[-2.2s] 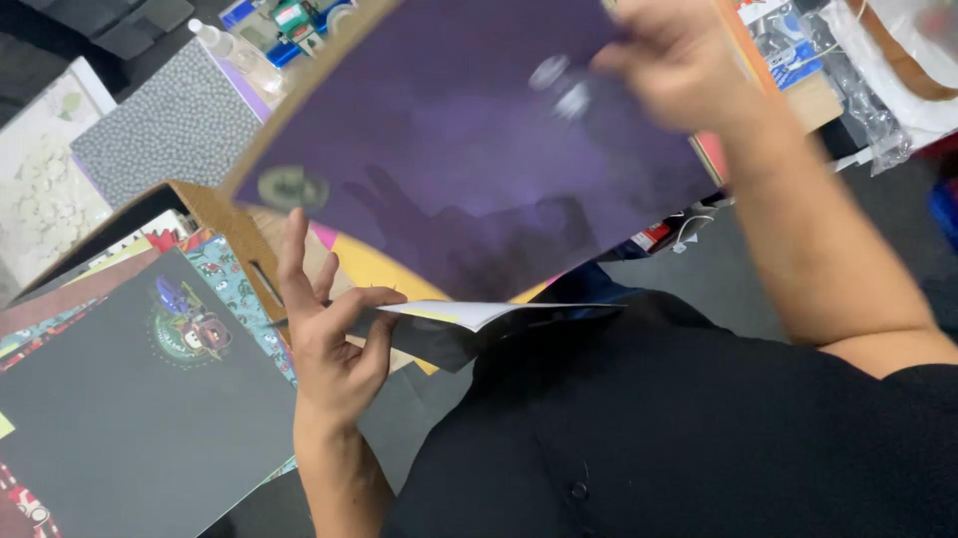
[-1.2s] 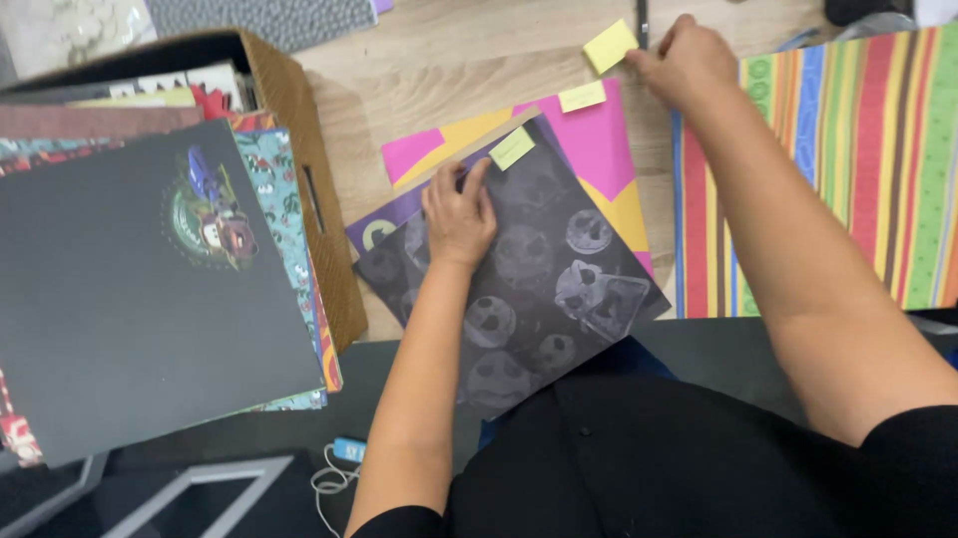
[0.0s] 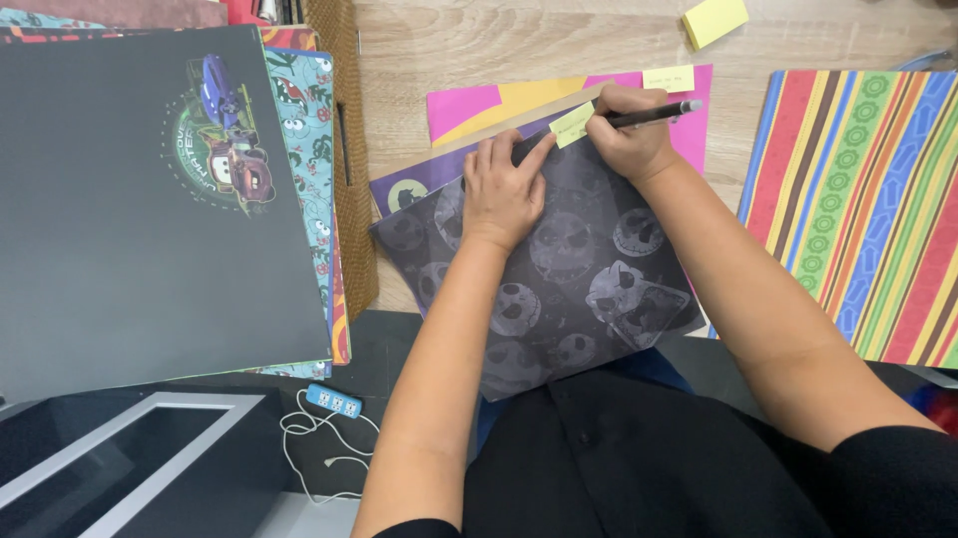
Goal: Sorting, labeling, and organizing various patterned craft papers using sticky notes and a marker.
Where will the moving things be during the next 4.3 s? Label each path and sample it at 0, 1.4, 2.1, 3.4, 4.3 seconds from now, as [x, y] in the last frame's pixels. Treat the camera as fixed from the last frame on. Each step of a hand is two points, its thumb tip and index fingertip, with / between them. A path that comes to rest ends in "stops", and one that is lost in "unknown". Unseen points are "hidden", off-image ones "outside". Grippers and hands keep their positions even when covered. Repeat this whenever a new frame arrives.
black skull-patterned paper: [539, 262] [552, 273] [552, 272] [571, 272] [744, 163]
yellow sticky note label: [572, 124] [583, 148] hidden [780, 18] [799, 81]
black pen: [653, 114] [864, 57] stops
left hand: [535, 175]/[552, 135] [556, 177]/[540, 146] [556, 151]/[551, 143] [586, 177]/[596, 168] [460, 237]/[442, 213]
right hand: [603, 120]/[605, 128] [609, 129]/[606, 104] [579, 162]/[572, 140] [765, 15]/[765, 24] [865, 218]/[907, 180]

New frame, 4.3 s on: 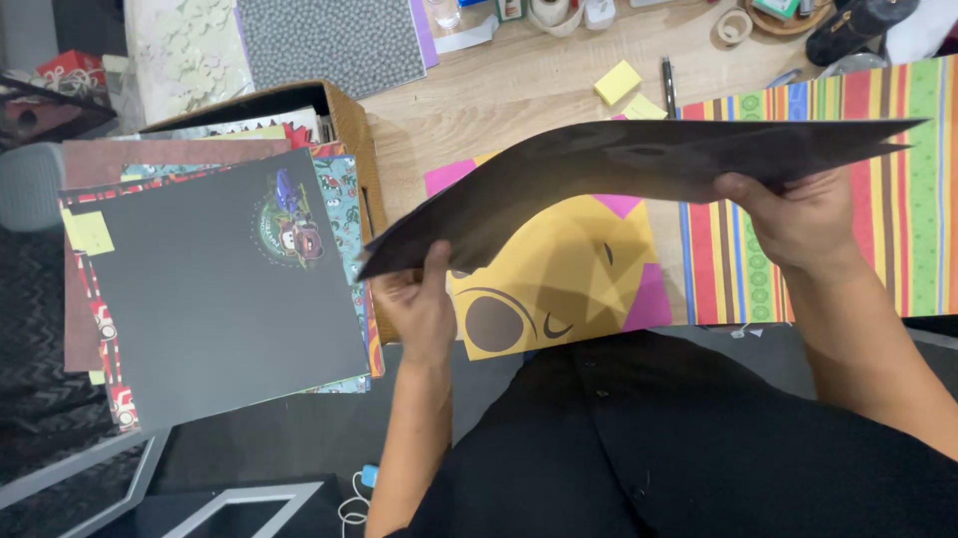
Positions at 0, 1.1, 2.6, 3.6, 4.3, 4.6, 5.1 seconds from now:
black skull-patterned paper: [614, 161] [623, 163] [545, 265] stops
yellow sticky note label: [644, 109] hidden [644, 115] [568, 162] stops
left hand: [442, 241]/[430, 228] [467, 207]/[444, 186] [512, 201]/[537, 172] [525, 198]/[547, 167] stops
right hand: [721, 184]/[734, 153] [675, 187]/[700, 161] [647, 128]/[663, 106] [576, 153]/[572, 152] [570, 157]/[574, 157] stops

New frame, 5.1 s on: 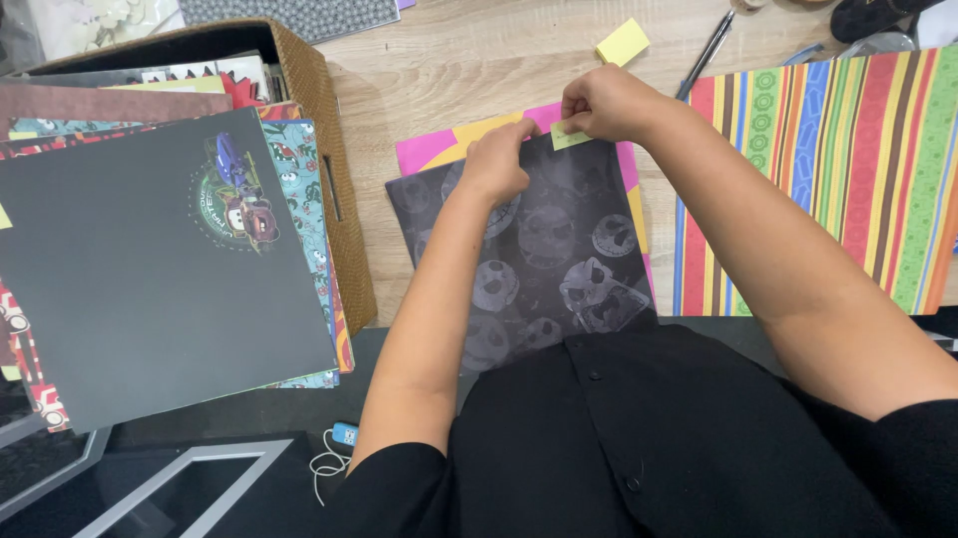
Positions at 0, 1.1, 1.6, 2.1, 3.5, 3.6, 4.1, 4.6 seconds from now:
black skull-patterned paper: [527, 248] [530, 254] [529, 250] [529, 250] [626, 179] [627, 168] [192, 221] [133, 272]
yellow sticky note label: [567, 136] [567, 132] [572, 134] [573, 135] outside stops
left hand: [508, 171]/[536, 138] [561, 143]/[540, 131] [563, 138]/[568, 125] [560, 139]/[565, 143] [467, 265]/[444, 248] [471, 245]/[459, 232] [174, 348]/[164, 343] [160, 342]/[53, 446]
right hand: [567, 131]/[569, 124] [576, 132]/[577, 116] [578, 128]/[581, 119] [582, 130]/[584, 133] [720, 159]/[738, 134] [678, 175]/[709, 135] [697, 121]/[696, 87] [636, 281]/[626, 262]

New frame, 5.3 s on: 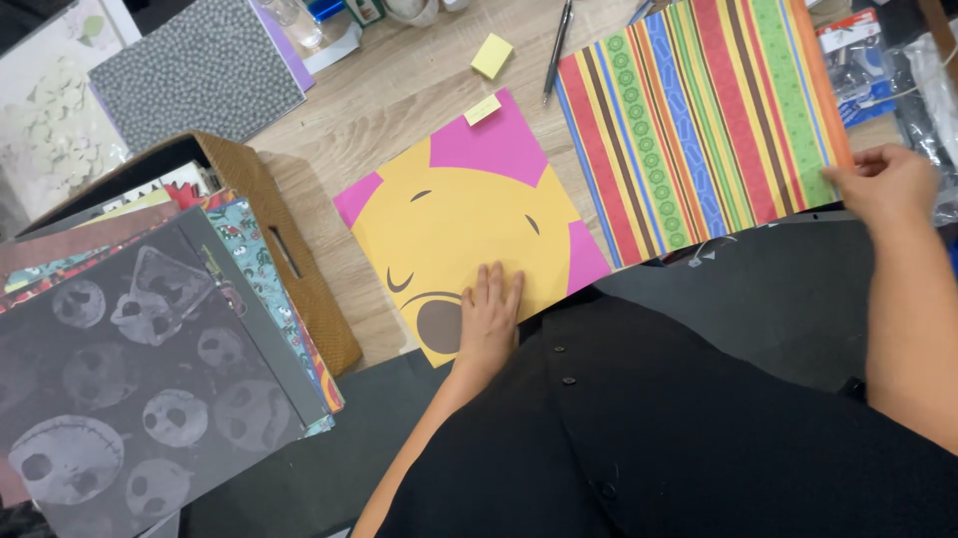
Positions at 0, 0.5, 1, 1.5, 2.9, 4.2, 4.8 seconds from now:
black skull-patterned paper: [142, 381] [142, 381] [142, 381] [142, 381] [148, 382] [201, 426] [224, 350]
pink and yellow Winnie the Pooh paper: [467, 227] [445, 216] [427, 231] [404, 247] [496, 282] stops
colorful striped paper: [700, 123] [801, 99] [602, 128] [534, 120] [457, 157] [420, 214] [420, 214]
paper stack topped with dark Cars sheet: [262, 321] [262, 321] [262, 321] [262, 321] [262, 321] [262, 321] [90, 429]
left hand: [504, 320]/[520, 272] [488, 297]/[492, 266] [502, 305]/[499, 270] [500, 306]/[484, 274] [134, 532]/outside [208, 528]/outside [195, 494]/[196, 504]
right hand: [822, 165]/[852, 163] [846, 157]/[858, 144] [747, 162]/[747, 147] [679, 137]/[672, 120] [541, 186]/[538, 170] [245, 234]/[241, 236] [61, 340]/outside

